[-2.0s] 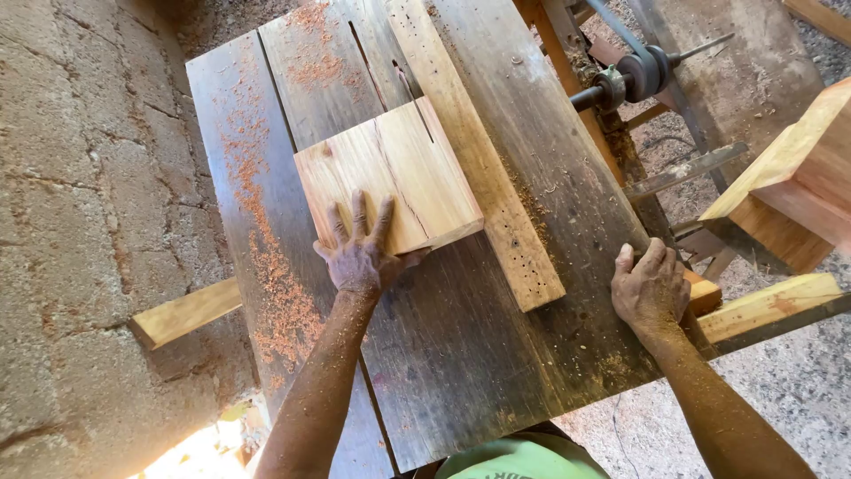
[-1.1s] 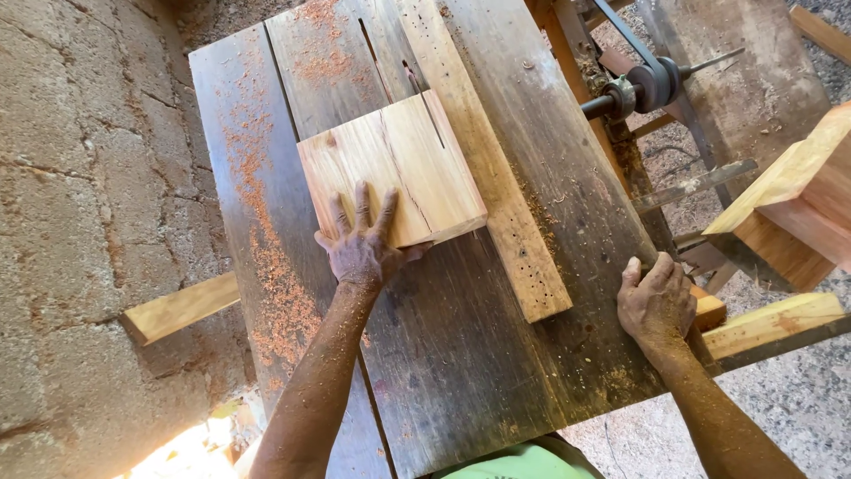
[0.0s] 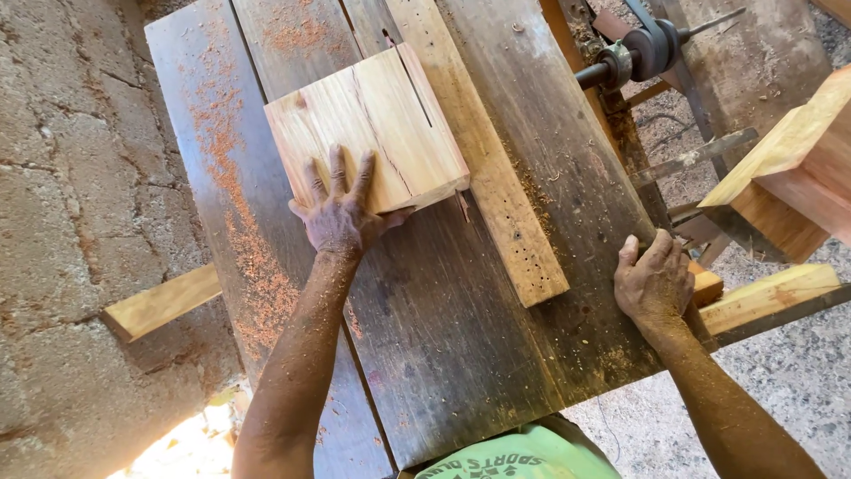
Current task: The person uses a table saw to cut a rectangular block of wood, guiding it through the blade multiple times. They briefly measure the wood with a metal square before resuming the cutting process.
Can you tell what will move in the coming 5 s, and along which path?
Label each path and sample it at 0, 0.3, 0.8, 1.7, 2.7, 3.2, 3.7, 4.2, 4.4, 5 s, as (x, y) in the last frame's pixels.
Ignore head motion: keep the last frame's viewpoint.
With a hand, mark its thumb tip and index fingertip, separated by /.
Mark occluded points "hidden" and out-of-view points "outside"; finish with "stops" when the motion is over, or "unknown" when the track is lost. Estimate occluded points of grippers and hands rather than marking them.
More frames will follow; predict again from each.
thick square wooden block: (367, 134) (366, 131) (362, 128) (360, 114) (352, 97) (321, 86) (311, 115) (327, 116) (349, 194) (430, 349)
left hand: (408, 225)/(371, 155) (409, 219)/(369, 150) (407, 208)/(365, 141) (405, 196)/(364, 127) (400, 181)/(360, 109) (372, 158)/(328, 97) (320, 142)/(309, 156) (310, 63)/(269, 50) (341, 141)/(302, 120) (433, 451)/(394, 347)
right hand: (630, 242)/(661, 232) (633, 244)/(663, 233) (635, 244)/(664, 235) (639, 243)/(668, 235) (641, 242)/(671, 234) (644, 239)/(675, 233) (648, 228)/(676, 225) (659, 222)/(680, 217) (662, 228)/(682, 226) (507, 410)/(525, 358)

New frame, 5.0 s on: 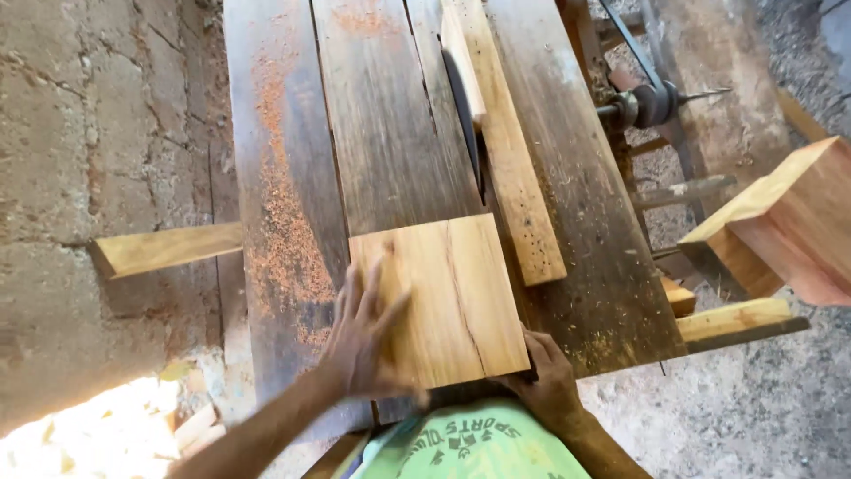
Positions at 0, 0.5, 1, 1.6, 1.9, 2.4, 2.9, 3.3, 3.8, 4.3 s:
thick square wooden block: (436, 303) (441, 290) (444, 276) (442, 261) (450, 249) (447, 238) (444, 229) (443, 227) (442, 223) (440, 214)
left hand: (427, 392)/(406, 291) (432, 388)/(423, 305) (439, 372)/(429, 298) (450, 351)/(429, 283) (444, 342)/(438, 266) (439, 328)/(433, 254) (438, 317)/(429, 247) (439, 312)/(427, 244) (440, 307)/(425, 241) (439, 298)/(425, 233)
right hand: (496, 377)/(520, 328) (509, 362)/(520, 326) (510, 345)/(529, 309) (578, 306)/(585, 273) (593, 246)/(615, 230) (599, 239)/(638, 221) (601, 242)/(633, 226) stops

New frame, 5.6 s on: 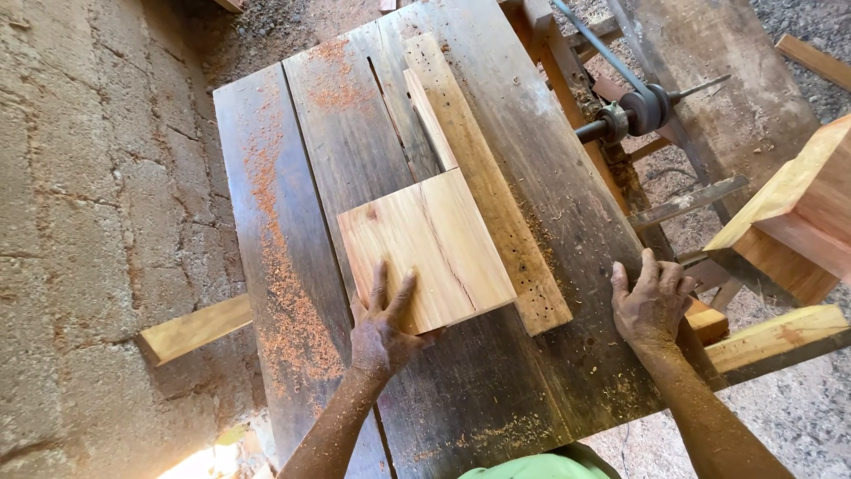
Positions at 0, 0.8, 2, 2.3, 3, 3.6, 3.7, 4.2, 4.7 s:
thick square wooden block: (425, 254) (422, 243) (415, 218) (411, 211) (408, 197) (402, 184) (401, 182) (400, 173) (395, 162)
thin wooden slice: (431, 120) (426, 112) (418, 91) (417, 86) (410, 73) (408, 67) (407, 65) (410, 71) (405, 62)
left hand: (437, 338)/(412, 274) (435, 326)/(408, 261) (427, 302)/(401, 239) (426, 292)/(399, 231) (423, 275)/(394, 214) (421, 262)/(390, 200) (419, 259)/(389, 197) (419, 246)/(387, 184) (415, 234)/(382, 172)

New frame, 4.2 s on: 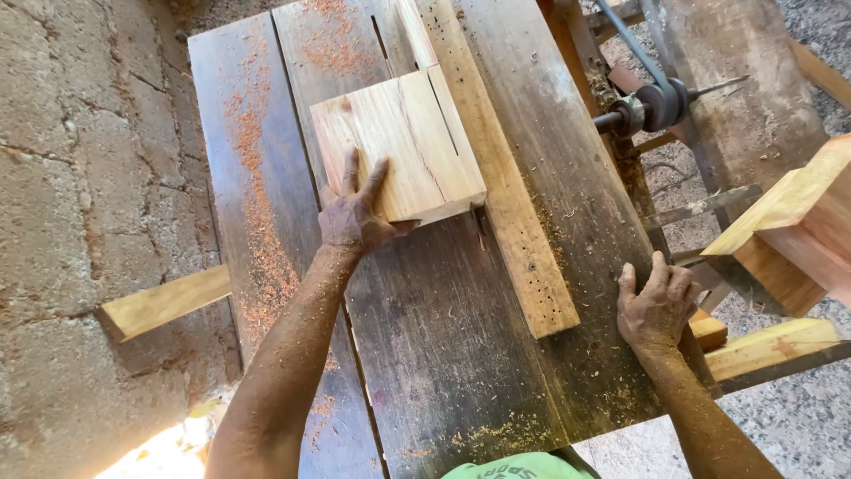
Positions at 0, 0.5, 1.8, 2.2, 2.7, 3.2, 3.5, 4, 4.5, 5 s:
thick square wooden block: (398, 149) (392, 136) (361, 103) (319, 174) (326, 220) (443, 342) (474, 361) (468, 349) (460, 316) (463, 345)
thin wooden slice: (416, 31) (410, 18) outside stops
left hand: (415, 232)/(382, 161) (411, 219)/(378, 147) (382, 177)/(349, 116) (340, 258)/(307, 212) (318, 189)/(249, 165) (458, 321)/(394, 252) (482, 376)/(414, 280) (477, 450)/(438, 371) (470, 415)/(424, 360) (490, 439)/(429, 384)
right hand: (627, 271)/(658, 254) (626, 269)/(657, 252) (631, 270)/(663, 253) (632, 259)/(664, 247) (629, 253)/(660, 238) (634, 249)/(665, 236) (572, 470)/(573, 368) (547, 405)/(543, 368) (530, 384)/(533, 349) (533, 402)/(537, 373)

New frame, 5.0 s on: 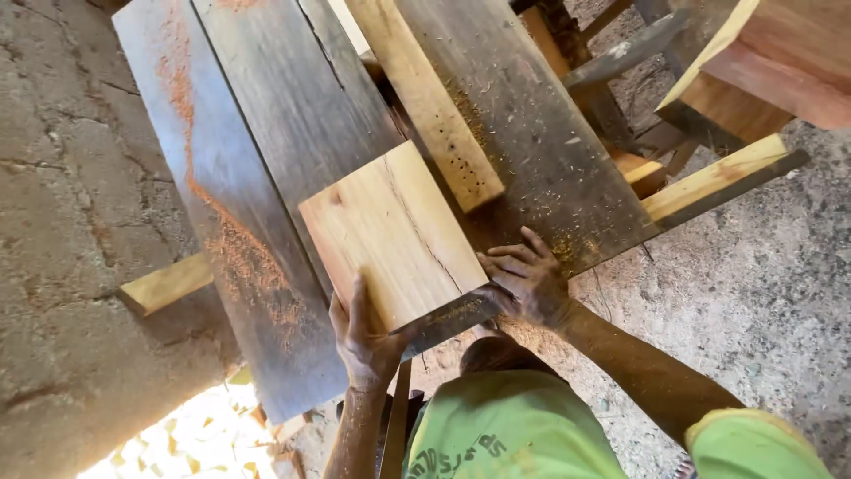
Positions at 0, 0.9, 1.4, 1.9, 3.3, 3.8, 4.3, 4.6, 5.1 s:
thick square wooden block: (392, 239) (394, 230) (393, 206) (390, 200) (377, 182) (371, 170) (366, 159) (365, 157) (360, 149)
thin wooden slice: (350, 27) (350, 27) (350, 27) (350, 27) (350, 27) (350, 27) (350, 27) (350, 27) outside
left hand: (427, 320)/(356, 274) (432, 314)/(368, 260) (427, 284)/(368, 236) (424, 284)/(368, 227) (412, 263)/(357, 209) (408, 252)/(351, 197) (403, 240)/(346, 186) (402, 242)/(345, 184) (397, 232)/(343, 176)
right hand: (479, 289)/(481, 261) (481, 281)/(486, 260) (551, 120)/(592, 93) (549, 119)/(588, 105) (556, 118)/(585, 106) stops

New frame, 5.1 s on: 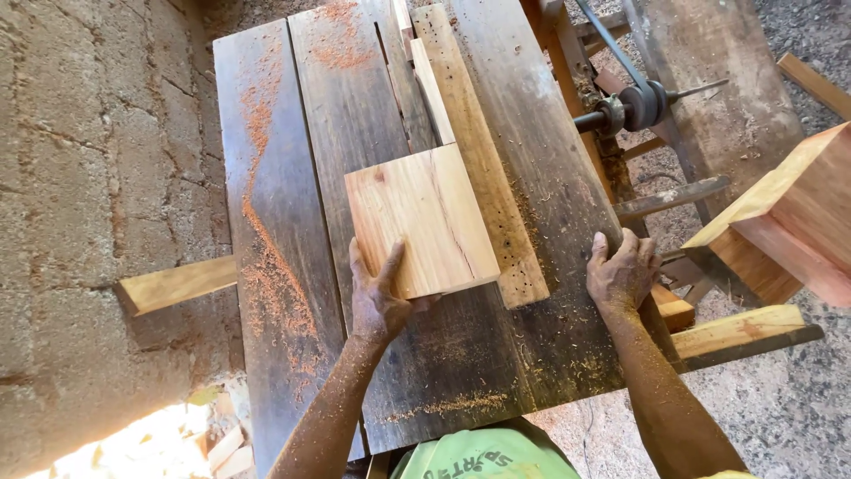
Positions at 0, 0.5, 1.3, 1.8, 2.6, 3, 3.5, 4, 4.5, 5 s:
thick square wooden block: (422, 222) (420, 215) (415, 199) (411, 190) (409, 174) (406, 164) (402, 154) (398, 144) (395, 134) (397, 125)
thin wooden slice: (433, 90) (432, 82) (425, 70) (419, 63) (417, 51) (415, 45) (413, 43) (409, 35) (410, 35) (416, 40)
left hand: (436, 305)/(400, 243) (435, 298)/(398, 234) (433, 281)/(394, 218) (429, 271)/(392, 210) (426, 254)/(393, 192) (423, 244)/(389, 183) (421, 232)/(387, 171) (416, 219)/(382, 158) (414, 211)/(381, 149) (415, 200)/(381, 139)

